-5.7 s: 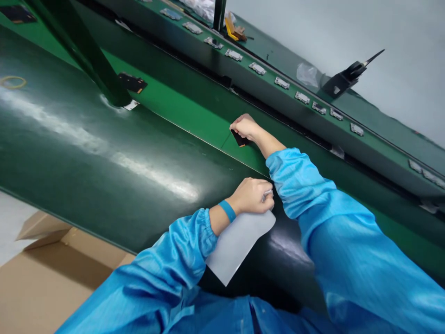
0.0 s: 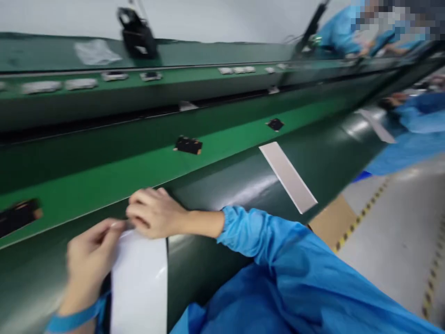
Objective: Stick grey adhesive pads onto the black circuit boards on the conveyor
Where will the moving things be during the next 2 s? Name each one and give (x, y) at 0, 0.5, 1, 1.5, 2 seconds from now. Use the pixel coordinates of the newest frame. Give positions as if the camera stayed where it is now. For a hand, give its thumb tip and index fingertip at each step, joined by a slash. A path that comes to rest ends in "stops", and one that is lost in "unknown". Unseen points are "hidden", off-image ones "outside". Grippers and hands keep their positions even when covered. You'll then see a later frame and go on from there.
white backing sheet with grey adhesive pads: (140, 283) (130, 307) (129, 312) (135, 319) (142, 328)
left hand: (120, 225)/(119, 237) (120, 228)/(116, 244) (125, 228)/(122, 244) (142, 233)/(140, 246) (152, 237)/(148, 247)
right hand: (129, 220)/(129, 220) (132, 215)/(137, 217) (133, 225)/(124, 223) (125, 205)/(122, 189) (70, 213)/(32, 216)

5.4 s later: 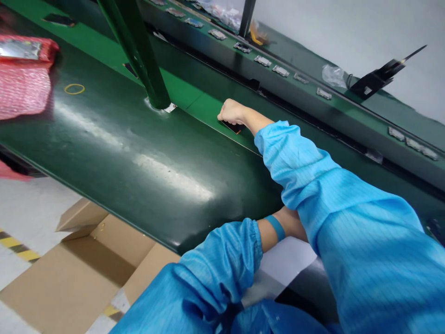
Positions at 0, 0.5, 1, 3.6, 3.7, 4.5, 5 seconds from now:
white backing sheet with grey adhesive pads: hidden hidden (276, 263) (303, 252) (310, 255) (312, 259) (314, 259)
right hand: (218, 121)/(222, 116) (226, 127)/(231, 123) (245, 125)/(253, 120) (311, 193)/(310, 197) (317, 195)/(314, 200) (321, 200)/(318, 194) (332, 202)/(340, 193)

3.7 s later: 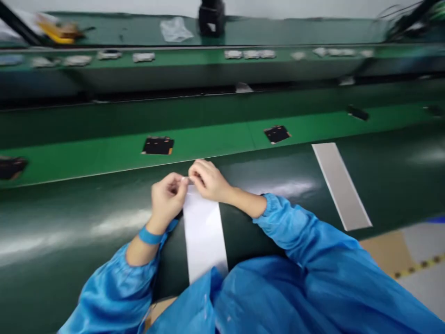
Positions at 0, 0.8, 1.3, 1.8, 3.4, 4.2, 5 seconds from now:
white backing sheet with grey adhesive pads: (204, 232) (204, 235) (199, 237) (181, 248) (183, 256) (184, 246) (209, 226)
left hand: (189, 181)/(182, 187) (194, 185)/(189, 187) (192, 185)/(186, 189) (155, 206)/(160, 207) (173, 212)/(177, 208) (164, 209)/(171, 207) (201, 176)/(195, 175)
right hand: (189, 174)/(192, 180) (191, 177)/(184, 175) (195, 174)/(189, 165) (146, 156)/(148, 136) (82, 164)/(64, 153) (83, 171)/(102, 143) (191, 183)/(203, 150)

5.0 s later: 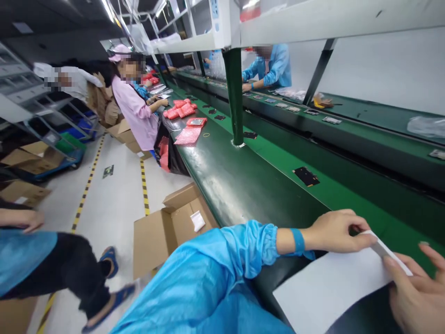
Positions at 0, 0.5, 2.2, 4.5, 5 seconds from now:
white backing sheet with grey adhesive pads: (334, 286) (328, 276) (329, 292) hidden (291, 264)
left hand: (377, 248)/(367, 240) (371, 234)/(350, 233) unknown
right hand: (387, 250)/(414, 238) (383, 254)/(409, 247) (376, 259)/(404, 250) unknown

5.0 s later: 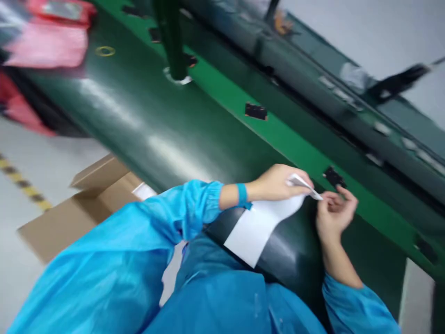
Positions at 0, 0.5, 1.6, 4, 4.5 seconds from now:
white backing sheet with grey adhesive pads: (261, 221) (249, 224) (249, 222) hidden hidden
left hand: (317, 193)/(316, 191) (301, 201)/(303, 201) (301, 199)/(302, 200) unknown
right hand: (321, 198)/(341, 192) (290, 138)/(296, 124) (274, 129)/(266, 116) unknown

